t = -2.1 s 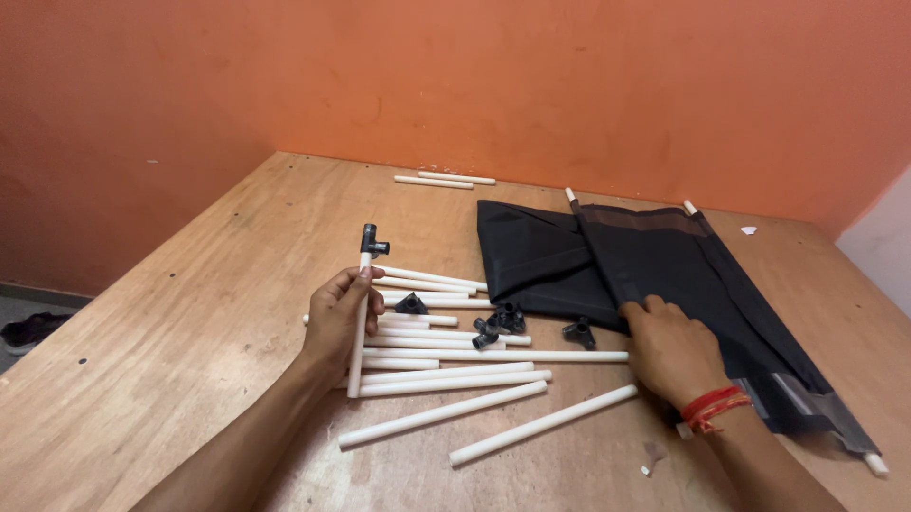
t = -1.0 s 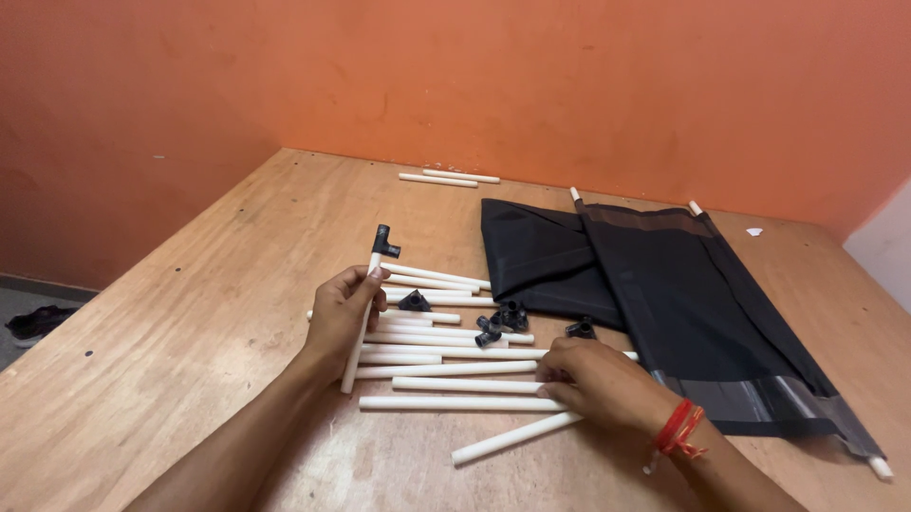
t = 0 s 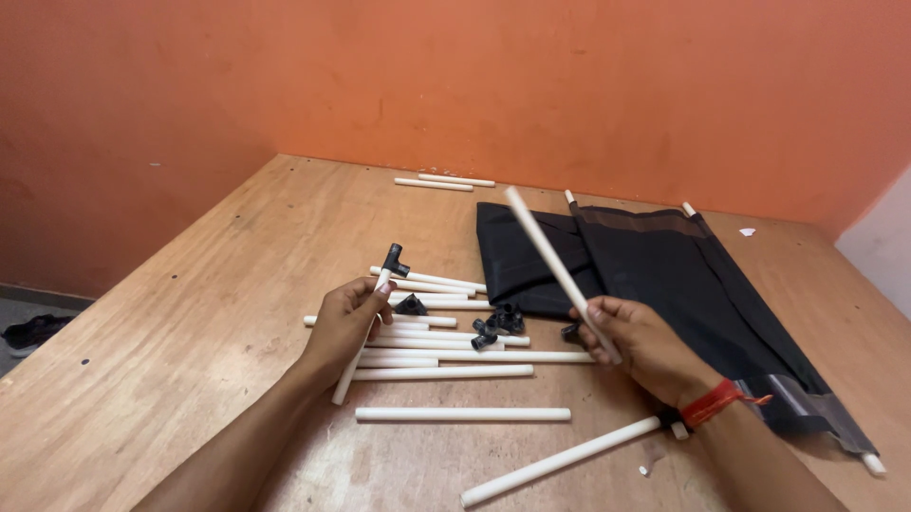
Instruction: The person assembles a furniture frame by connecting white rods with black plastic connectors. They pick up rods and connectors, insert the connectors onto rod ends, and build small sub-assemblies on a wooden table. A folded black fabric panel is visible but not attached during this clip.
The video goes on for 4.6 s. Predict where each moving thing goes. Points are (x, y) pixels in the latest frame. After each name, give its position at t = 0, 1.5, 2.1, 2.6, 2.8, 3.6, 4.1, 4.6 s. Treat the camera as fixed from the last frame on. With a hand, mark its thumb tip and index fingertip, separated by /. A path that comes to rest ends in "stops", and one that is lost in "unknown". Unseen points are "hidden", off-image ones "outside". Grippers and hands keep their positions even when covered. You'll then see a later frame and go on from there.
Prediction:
white rod with black connector: (367, 324) (295, 342) (373, 348) (361, 344) (372, 353) (388, 361) stops
long white rod: (562, 274) (561, 310) stops
short white rod: (391, 363) (380, 367) (488, 358) (555, 294) (551, 298) (544, 290) (554, 282) (545, 290)
black plastic connector: (484, 336) (484, 336) (484, 336) (484, 336) (484, 336) (489, 333) (492, 265) (491, 239)
long white rod: (438, 371) (433, 380) (441, 402) stops
left hand: (387, 285)/(397, 295) (316, 377)/(318, 368) (420, 336)/(421, 337) (402, 306)/(394, 319) (410, 325)/(398, 318) (494, 353)/(501, 313) (483, 252)/(490, 241) (476, 227)/(486, 217)
right hand: (591, 307)/(577, 318) (527, 353)/(531, 341) (502, 370)/(494, 350) (569, 315)/(554, 305) (562, 318)/(548, 308) (558, 317)/(560, 295) (571, 317)/(573, 286) (564, 329)/(562, 299)

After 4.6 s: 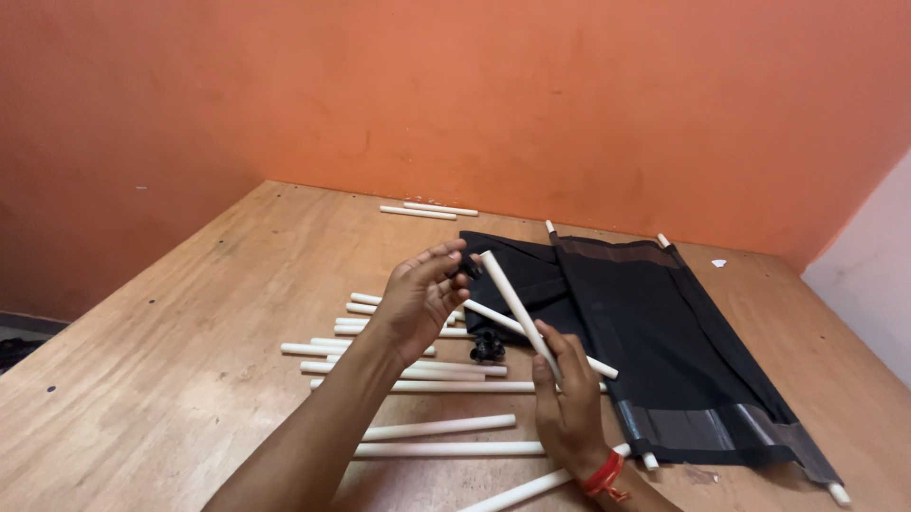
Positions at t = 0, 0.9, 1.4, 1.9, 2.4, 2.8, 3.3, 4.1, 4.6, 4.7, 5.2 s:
short white rod: (521, 316) (519, 318) (516, 322) (513, 317) (517, 321) (516, 325) (526, 337) stops
black plastic connector: (468, 265) (433, 240) (447, 252) (461, 247) (465, 249) (462, 253) (481, 272) (506, 280) stops
left hand: (453, 254)/(463, 244) (418, 238)/(409, 233) (447, 256)/(447, 237) (451, 255)/(453, 227) (464, 267)/(460, 226) (475, 268)/(466, 225) (488, 289)/(483, 246) (512, 293)/(516, 264) (519, 294)/(533, 289) (513, 291)/(529, 288) (513, 287)/(528, 291)
right hand: (539, 354)/(537, 324) (542, 359)/(539, 332) (538, 360)/(535, 331) (538, 360)/(536, 331) (539, 361)/(538, 333) (529, 368)/(532, 335) (533, 357)/(532, 335) (519, 359)/(516, 350) (532, 355)/(523, 351) (531, 353)/(518, 354) (538, 349)/(515, 368)

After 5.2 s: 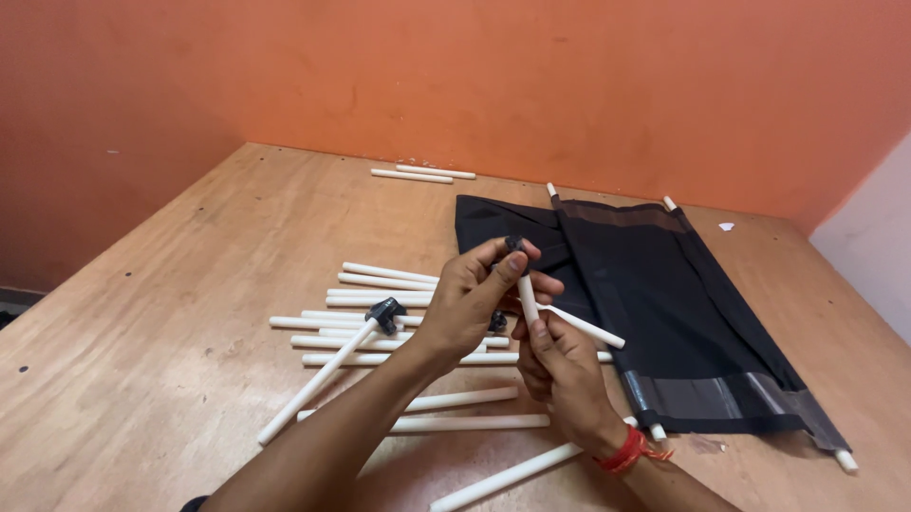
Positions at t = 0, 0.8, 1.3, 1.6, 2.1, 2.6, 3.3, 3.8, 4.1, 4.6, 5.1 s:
white rod with black connector: (326, 370) (326, 370) (326, 370) (326, 370) (331, 361) (338, 327) (443, 308) (462, 307) (458, 291) (440, 279) (429, 270)
short white rod: (531, 311) (541, 323) (548, 327) (542, 333) (537, 341) (529, 337) (549, 324) (552, 330) (560, 327) (558, 326) (573, 321)
black plastic connector: (515, 247) (524, 268) (497, 298) (487, 310) (475, 321) (477, 306) (522, 274) (517, 279) (526, 276) (521, 274) (546, 267)
long white rod: (535, 464) (535, 464) (547, 445) stops
left hand: (517, 255)/(533, 260) (507, 258)/(502, 230) (434, 253)/(414, 242) (418, 300)/(392, 281) (386, 319)/(383, 296) (396, 236)/(393, 232) (458, 245)/(455, 224) (476, 278)/(478, 258) (479, 276)/(484, 264) (470, 266)/(476, 252) (457, 251)/(461, 236)
right hand: (542, 320)/(518, 340) (528, 326)/(527, 325) (538, 331)/(542, 316) (531, 340)/(537, 325) (520, 345)/(532, 331) (514, 341)/(528, 329) (535, 321)/(544, 308) (532, 326)/(545, 308) (538, 321)/(551, 305) (539, 319)/(548, 304) (554, 310)/(566, 302)

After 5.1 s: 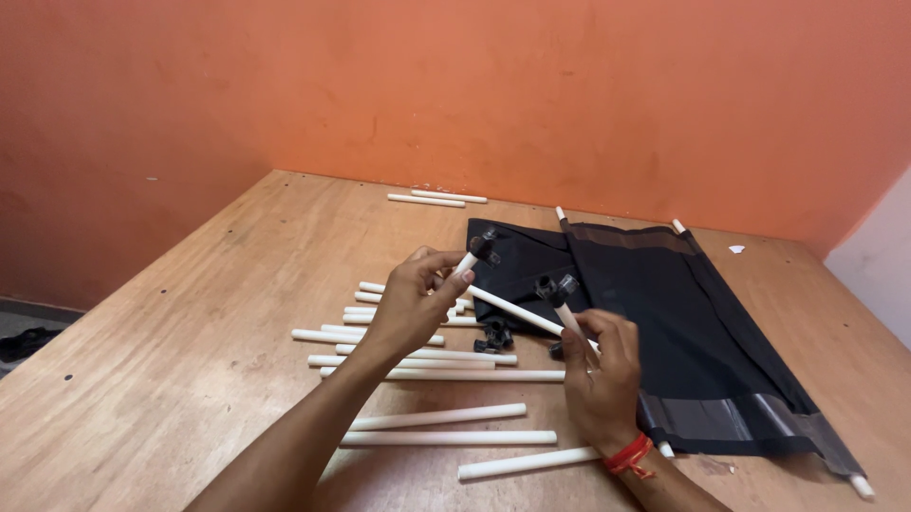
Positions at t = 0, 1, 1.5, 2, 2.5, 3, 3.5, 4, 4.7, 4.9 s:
white rod with black connector: (444, 289) (500, 325) (491, 312) (486, 311) (477, 305) (448, 314) (385, 313) (362, 331) (286, 316) (288, 326)
short white rod: (582, 341) (606, 275) (600, 282) (598, 286) (589, 281) (597, 279) (575, 363) (566, 404) (561, 419) (555, 422)
black plastic connector: (555, 289) (724, 273) (710, 283) (704, 290) (696, 287) (722, 271) (544, 336) (531, 393) (542, 416) (540, 417)
left hand: (471, 273)/(474, 259) (502, 299)/(502, 294) (505, 298)/(493, 282) (507, 295)/(496, 285) (496, 284)/(489, 280) (463, 251)/(469, 275) (421, 273)/(412, 275) (398, 301)/(388, 298) (335, 288)/(319, 284) (346, 278)/(339, 273)
right hand: (563, 330)/(575, 323) (640, 282)/(627, 271) (624, 288)/(610, 277) (618, 287)/(600, 281) (644, 280)/(619, 280) (667, 275)/(643, 270) (559, 364)/(566, 358) (559, 419)/(555, 402) (575, 434)/(572, 415) (574, 436)/(589, 420)

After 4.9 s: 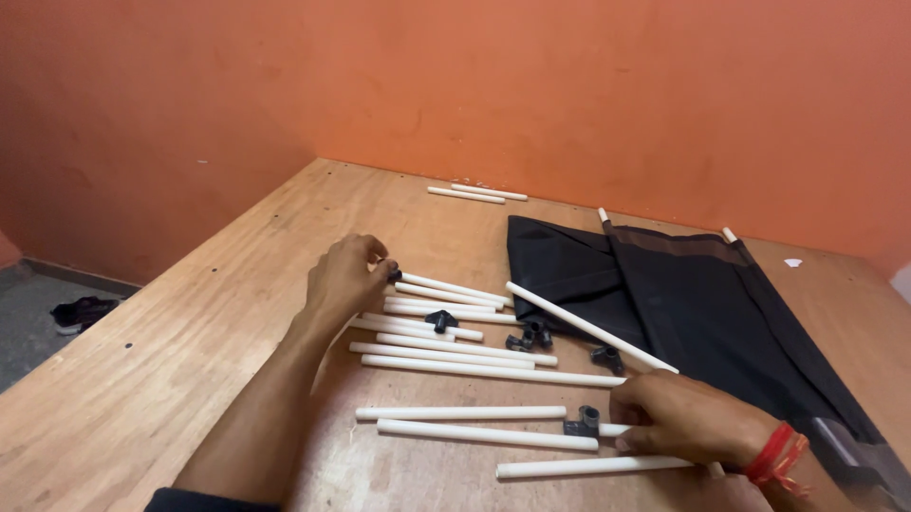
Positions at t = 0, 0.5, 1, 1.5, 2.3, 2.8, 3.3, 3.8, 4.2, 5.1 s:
white rod with black connector: (356, 310) (376, 318) stops
short white rod: (626, 431) (682, 441) stops
short white rod: (400, 330) (400, 330) (441, 337) (461, 324) (565, 349) (574, 344) (576, 341) (571, 341) (614, 339) (617, 318)
long white rod: (487, 435) (487, 435) (487, 435) (487, 435) (487, 435) (487, 435) (487, 435) (471, 432) (475, 424) (484, 402)
long white rod: (461, 412) (461, 412) (461, 412) (461, 412) (461, 412) (461, 412) (461, 412) (461, 412) (431, 394) (463, 385)
left hand: (390, 268)/(382, 263) (421, 329)/(420, 328) (421, 336)/(425, 334) (431, 333)/(433, 322) (522, 301)/(514, 278) (506, 336)/(514, 328) (513, 385)/(511, 372) (517, 403)/(516, 358) (524, 426)/(537, 358) (532, 377)/(548, 334)
right hand: (615, 446)/(630, 431) (606, 413)/(611, 389) (519, 420)/(543, 410) (484, 475)/(498, 458) (488, 454)/(509, 393) (501, 437)/(494, 405) (510, 427)/(508, 408) (512, 420)/(512, 409) (530, 406)/(535, 394) (542, 388)/(548, 372)

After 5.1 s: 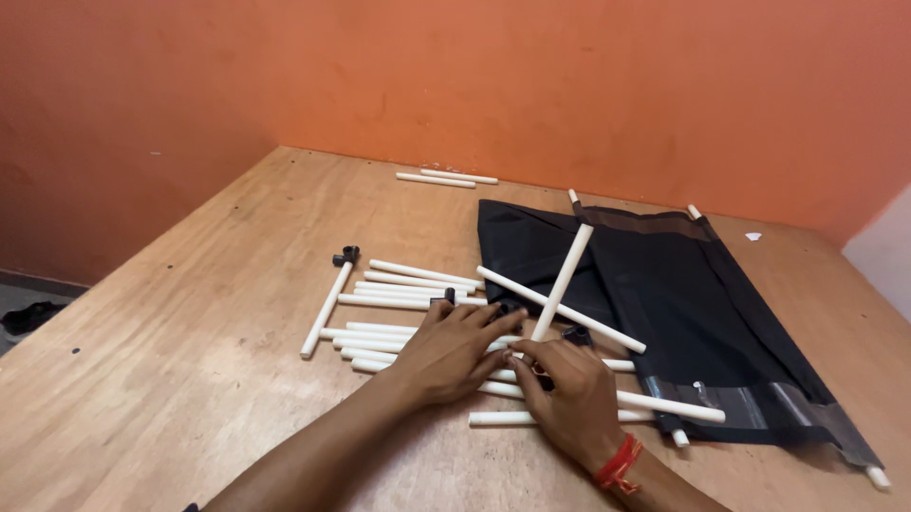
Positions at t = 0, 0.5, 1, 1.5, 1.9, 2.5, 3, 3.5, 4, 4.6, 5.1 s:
short white rod: (561, 284) (552, 286) (507, 280) (474, 306) (479, 302) (477, 300) (474, 302) (480, 295) (468, 296) (455, 330) (461, 325)
black plastic connector: (446, 300) (479, 326) (431, 288) (434, 294) (449, 302) (456, 311) (441, 299) (438, 290) (433, 287) stops
left hand: (504, 354)/(518, 311) (494, 347)/(494, 317) (421, 279)/(438, 275) (428, 284)/(433, 275) (446, 296)/(447, 282) (460, 319)/(467, 292) (430, 286)/(444, 280) (434, 288)/(437, 274) (426, 281)/(438, 273) (430, 285)/(436, 272) (431, 291)/(434, 257)
right hand: (514, 364)/(519, 348) (509, 369)/(515, 349) (517, 360)/(517, 324) (520, 360)/(516, 330) (530, 352)/(525, 318) (511, 371)/(501, 352) (502, 377)/(494, 354) (506, 374)/(499, 350) (510, 372)/(506, 341) (508, 378)/(506, 345) (515, 369)/(512, 342)

